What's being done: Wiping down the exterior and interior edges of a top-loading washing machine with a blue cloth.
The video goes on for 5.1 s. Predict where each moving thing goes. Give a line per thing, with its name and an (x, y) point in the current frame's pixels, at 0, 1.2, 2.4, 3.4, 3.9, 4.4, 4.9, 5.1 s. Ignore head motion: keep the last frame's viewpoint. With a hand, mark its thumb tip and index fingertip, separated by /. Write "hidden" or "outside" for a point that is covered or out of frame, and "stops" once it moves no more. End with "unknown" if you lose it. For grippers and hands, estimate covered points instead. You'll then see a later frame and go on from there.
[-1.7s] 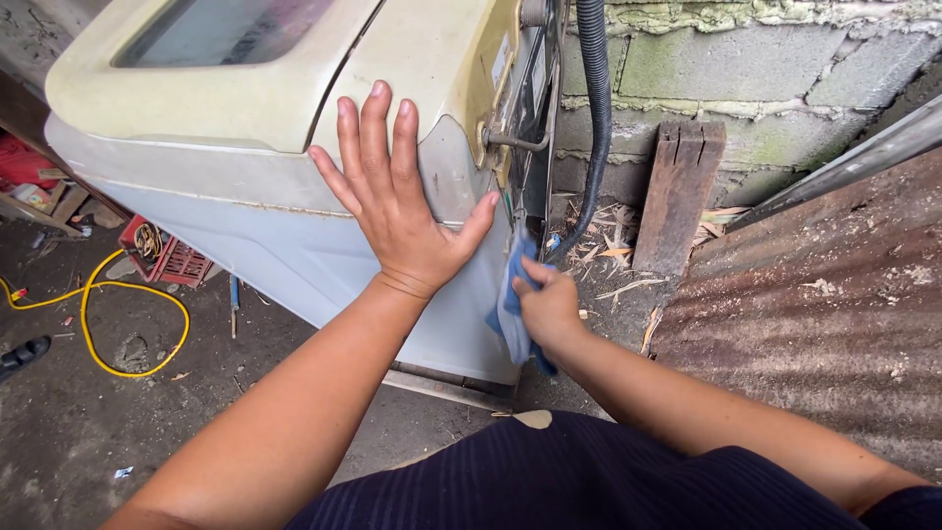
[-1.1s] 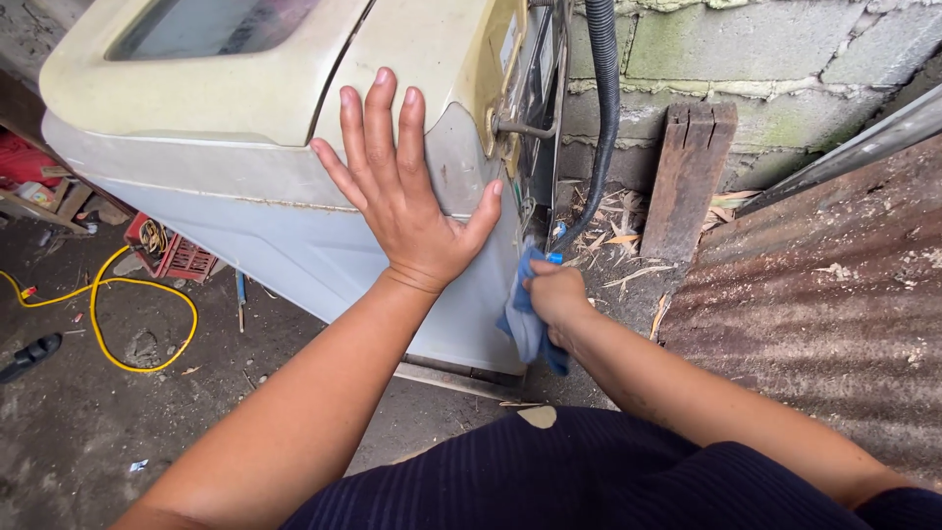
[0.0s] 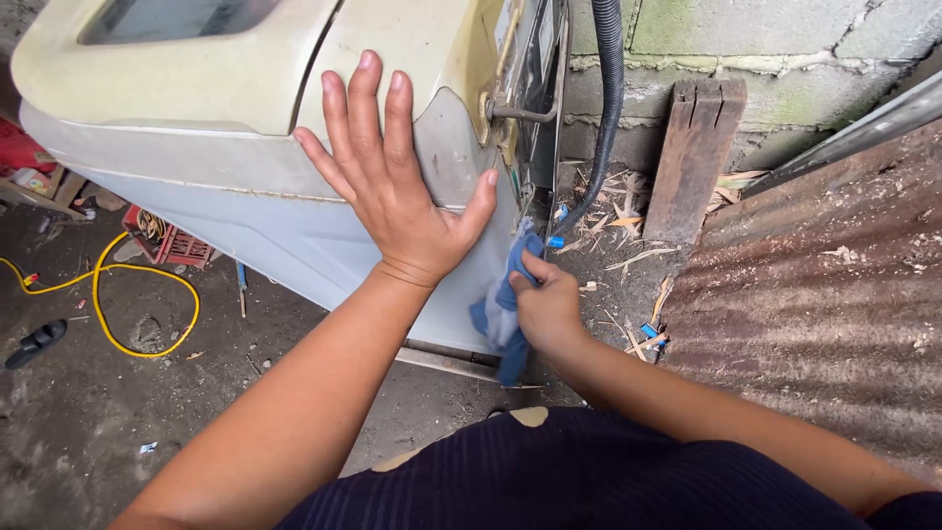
blue cloth: (508, 306) (514, 319) (523, 312) (511, 290) (520, 282) stops
left hand: (492, 163)/(397, 89) (498, 163)/(406, 86) (493, 164)/(400, 78) (493, 165)/(403, 91) (493, 166)/(400, 90) (507, 234)/(439, 158) stops
right hand: (511, 274)/(508, 251) (514, 278)/(505, 280) (519, 282)/(512, 270) (509, 268)/(498, 254) (519, 273)/(517, 251) (522, 267)/(527, 249) (520, 251)/(519, 244) (524, 255)/(522, 248)

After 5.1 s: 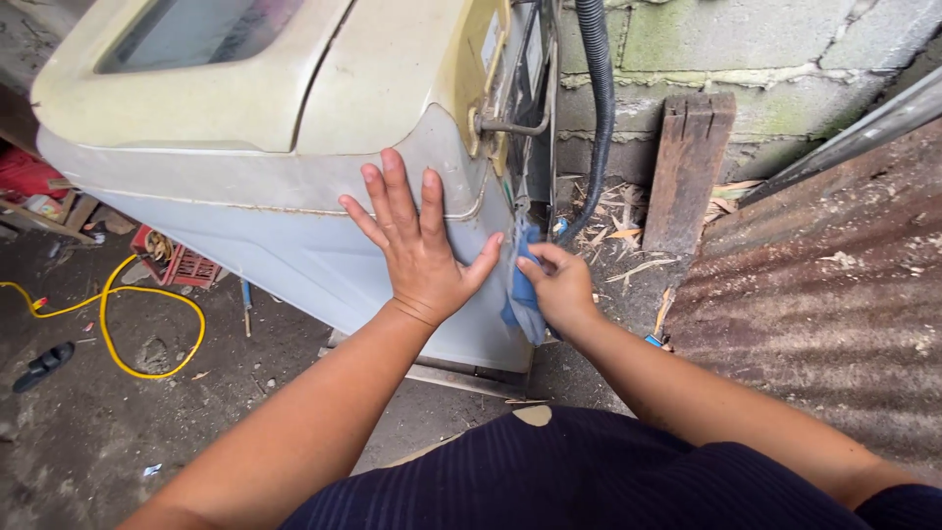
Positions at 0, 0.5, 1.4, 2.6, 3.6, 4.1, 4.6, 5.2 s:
blue cloth: (523, 287) (534, 300) (535, 292) (537, 302) (529, 295) (525, 310) (533, 328) (520, 324)
right hand: (518, 263)/(517, 256) (518, 270)/(521, 259) (519, 253)/(519, 247) (522, 268)/(524, 263) (523, 250)/(521, 246) (524, 269)/(522, 256) (531, 290)/(524, 285) (515, 285)/(515, 278)

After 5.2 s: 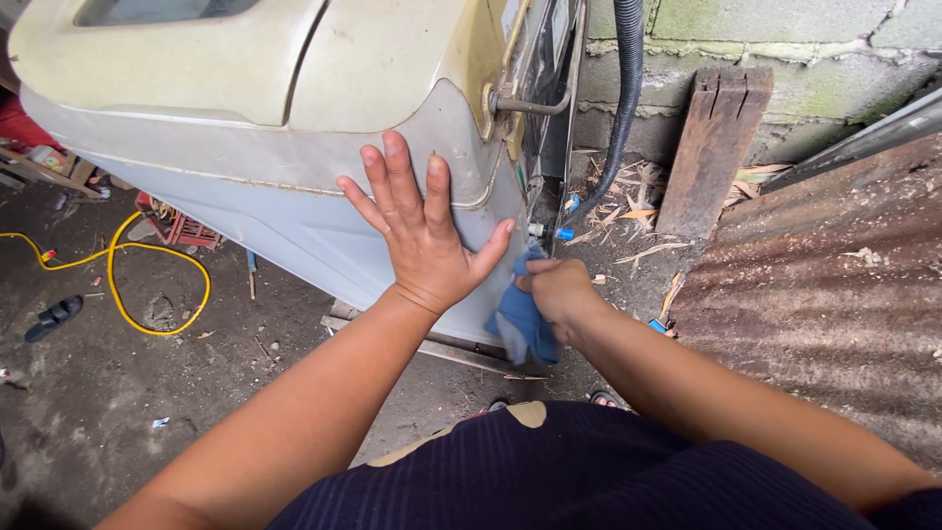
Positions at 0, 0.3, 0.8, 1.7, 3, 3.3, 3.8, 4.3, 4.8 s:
blue cloth: (523, 312) (522, 317) (497, 266) (444, 245) (502, 340) (502, 340) (502, 340) (473, 344) (270, 328)
left hand: (509, 225)/(437, 161) (508, 222)/(437, 161) (509, 253)/(436, 152) (348, 312)/(371, 294) (443, 368)/(457, 370) (423, 364)/(433, 363) (415, 347)/(421, 342) (401, 356)/(408, 353) (286, 329)/(295, 310)
right hand: (518, 277)/(519, 269) (524, 292)/(520, 281) (513, 230)/(497, 223) (464, 282)/(426, 260) (522, 393)/(524, 388) (515, 355)/(517, 351) (556, 312)/(579, 308) (484, 347)/(484, 342) (311, 343)/(300, 330)

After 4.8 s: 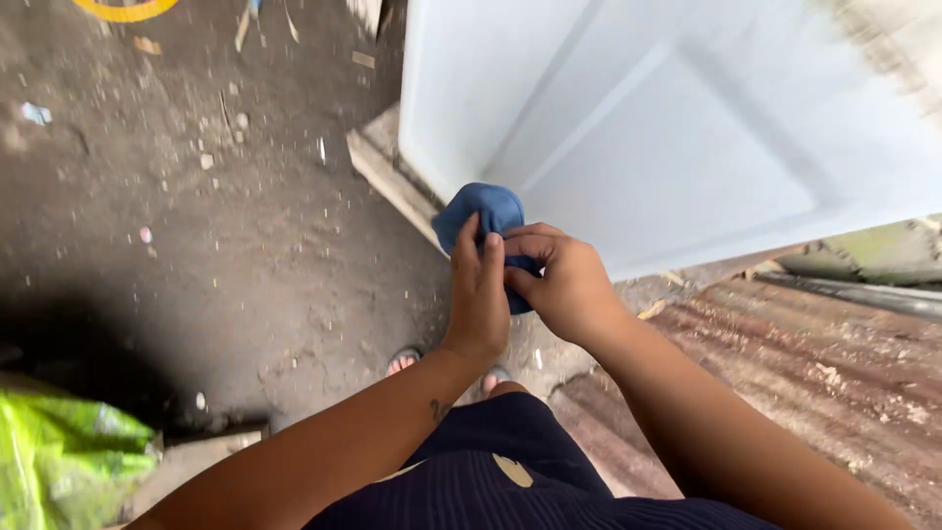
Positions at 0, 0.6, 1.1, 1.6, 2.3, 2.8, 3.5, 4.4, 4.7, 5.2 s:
blue cloth: (484, 228) outside outside outside outside outside outside outside outside outside
left hand: (492, 239)/(478, 216) outside outside outside outside outside outside outside outside outside
right hand: (505, 273)/(497, 249) outside outside outside outside unknown

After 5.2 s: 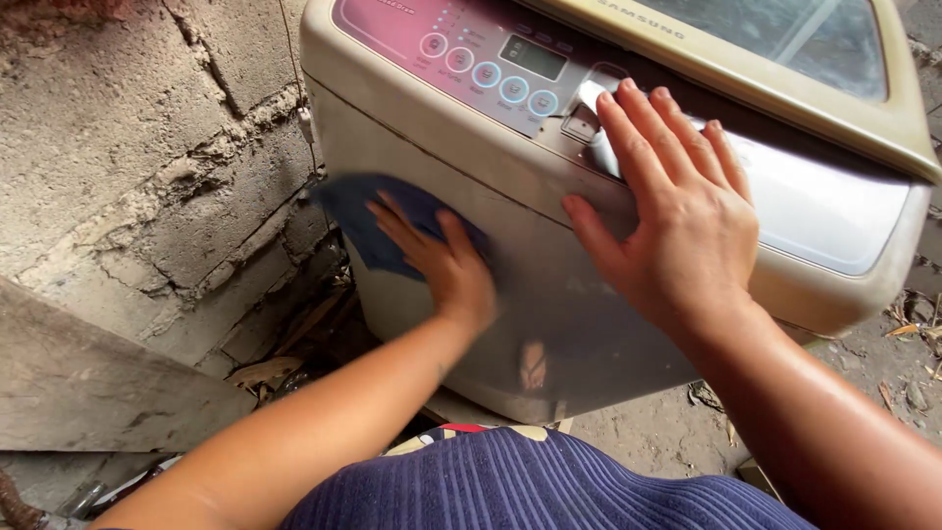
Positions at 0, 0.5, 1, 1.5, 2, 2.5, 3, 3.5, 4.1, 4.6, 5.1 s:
blue cloth: (390, 225) (424, 216) (310, 194) (298, 96) (493, 322) (414, 250) (432, 275) (483, 313) (484, 246) (491, 250) (485, 229)
left hand: (449, 204)/(380, 189) (488, 187)/(408, 163) (369, 154)/(313, 157) (317, 65)/(339, 62) (436, 255)/(471, 245) (379, 223)/(420, 223) (419, 236)/(444, 226) (428, 274)/(426, 295) (499, 217)/(501, 215) (532, 208)/(482, 233) (583, 213)/(491, 207)
right hand: (574, 202)/(604, 98) (594, 206)/(643, 82) (631, 244)/(631, 159) (662, 187)/(655, 158) (656, 181)/(639, 150) (661, 182)/(645, 160) (693, 190)/(669, 163) (704, 175)/(685, 159) (708, 178)/(694, 162) (703, 172)/(685, 159) (685, 169)/(674, 161)

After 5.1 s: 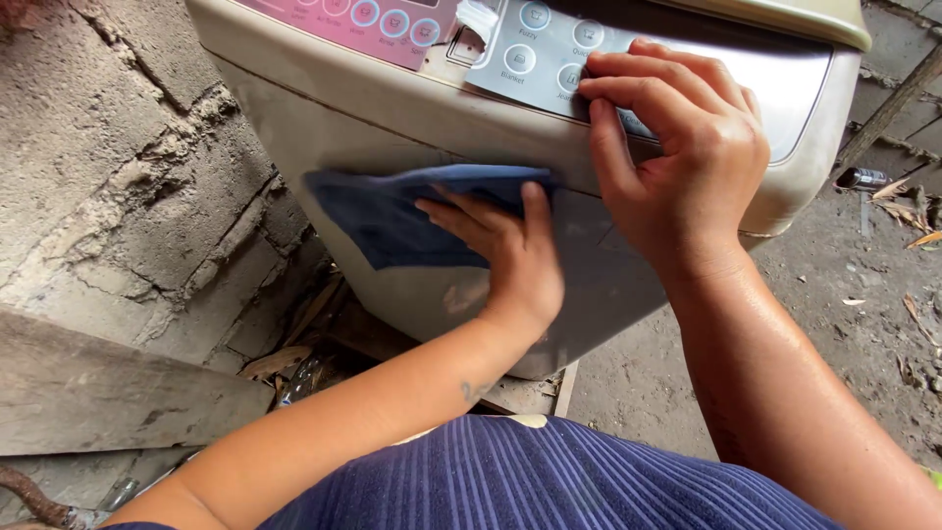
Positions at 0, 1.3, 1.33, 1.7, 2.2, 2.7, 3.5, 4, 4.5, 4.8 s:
blue cloth: (419, 215) (365, 258) (358, 259) (420, 268) (375, 246) (379, 218) (190, 106) (211, 119) (482, 255) (523, 246)
left hand: (522, 176)/(424, 188) (379, 208)/(371, 240) (369, 207)/(365, 241) (491, 214)/(419, 244) (452, 204)/(373, 230) (408, 166)/(382, 202) (235, 86)/(260, 68) (261, 92)/(276, 90) (409, 123)/(502, 133) (444, 115)/(542, 143)
right hand: (608, 108)/(592, 101) (607, 109)/(582, 99) (608, 109)/(584, 98) (599, 110)/(577, 105) (591, 110)/(568, 99) (601, 116)/(575, 104) (630, 125)/(600, 116) (645, 134)/(617, 126) (634, 128)/(610, 115) (610, 246)/(591, 242)

